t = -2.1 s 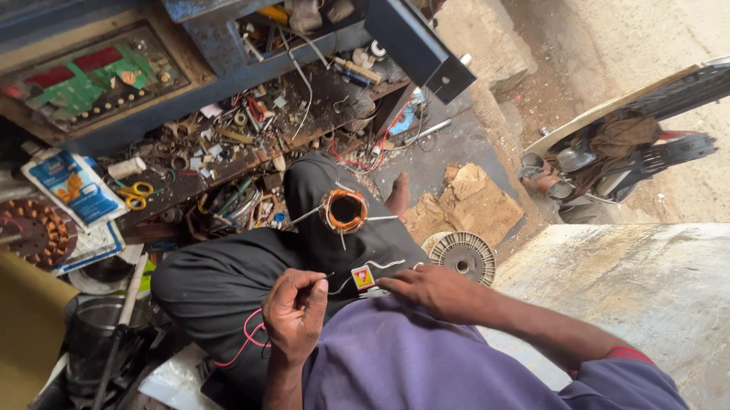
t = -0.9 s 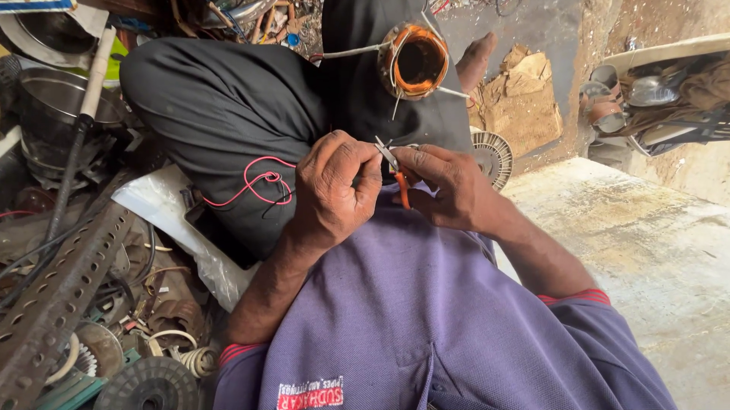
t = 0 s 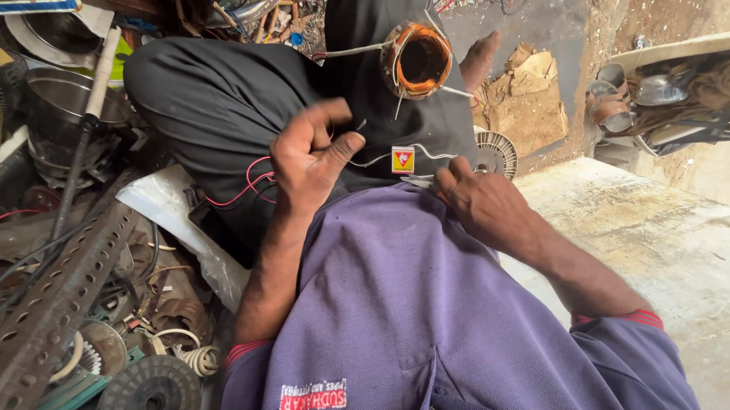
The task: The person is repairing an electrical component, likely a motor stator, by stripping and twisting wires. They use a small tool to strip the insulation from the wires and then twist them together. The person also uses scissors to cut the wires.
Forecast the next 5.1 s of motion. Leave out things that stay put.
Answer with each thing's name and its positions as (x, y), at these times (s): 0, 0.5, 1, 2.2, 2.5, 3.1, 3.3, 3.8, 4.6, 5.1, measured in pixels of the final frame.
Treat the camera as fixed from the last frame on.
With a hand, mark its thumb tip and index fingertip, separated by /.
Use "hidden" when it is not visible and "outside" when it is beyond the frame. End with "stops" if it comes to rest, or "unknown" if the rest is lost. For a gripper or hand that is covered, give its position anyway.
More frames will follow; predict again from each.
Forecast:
thin red and black wire: (258, 182) (265, 177) (268, 180) (275, 178) (275, 181) (274, 183) (272, 180) (270, 182) (274, 183) (278, 188)
left hand: (355, 131)/(341, 113) (355, 129)/(356, 124) (410, 127)/(410, 117) (421, 121)/(421, 115) (421, 118)/(420, 111) (423, 119)/(421, 114) (424, 123)/(420, 116) (422, 124)/(421, 116) stops
right hand: (432, 204)/(446, 189) (401, 148)/(405, 116) (431, 145)/(433, 136) (442, 113)/(443, 108) (434, 135)/(433, 128) (432, 127)/(432, 121) (448, 117)/(447, 113) (446, 116)/(445, 112) (432, 114)/(423, 131) (425, 126)/(418, 135)

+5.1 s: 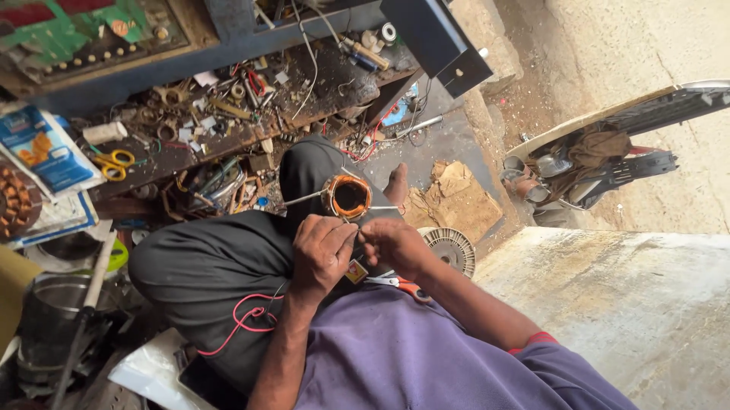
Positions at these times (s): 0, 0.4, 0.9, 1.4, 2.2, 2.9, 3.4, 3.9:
right hand: (367, 228)/(364, 237) (362, 239)/(363, 226) (368, 234)/(367, 218) (367, 225)/(369, 244) (370, 226)/(367, 214) (367, 225)/(366, 219) (375, 216)/(373, 202) (379, 211)/(372, 226)

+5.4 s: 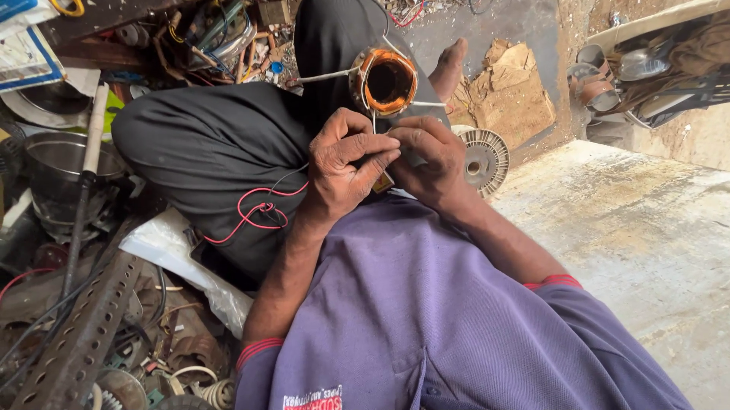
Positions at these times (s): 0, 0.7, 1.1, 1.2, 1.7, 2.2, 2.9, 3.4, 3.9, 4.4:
orange-handled scissors: (423, 205) (423, 205) (423, 205) (423, 205) (423, 205) (423, 205) (423, 205) (423, 199) (404, 182) (401, 172)
left hand: (397, 155)/(391, 143) (383, 143)/(378, 137) (383, 143)/(377, 137) (382, 143)/(377, 137) (384, 144)/(380, 139) (381, 147)/(377, 143) (376, 144)/(373, 142) (365, 145)/(364, 138) stops
right hand: (386, 155)/(390, 135) (404, 143)/(398, 132) (387, 148)/(392, 138) (389, 147)/(393, 141) (402, 148)/(400, 135) (394, 151)/(396, 133) (396, 148)/(405, 148) (434, 218)/(422, 191) (429, 209)/(394, 176) (428, 196)/(393, 168)

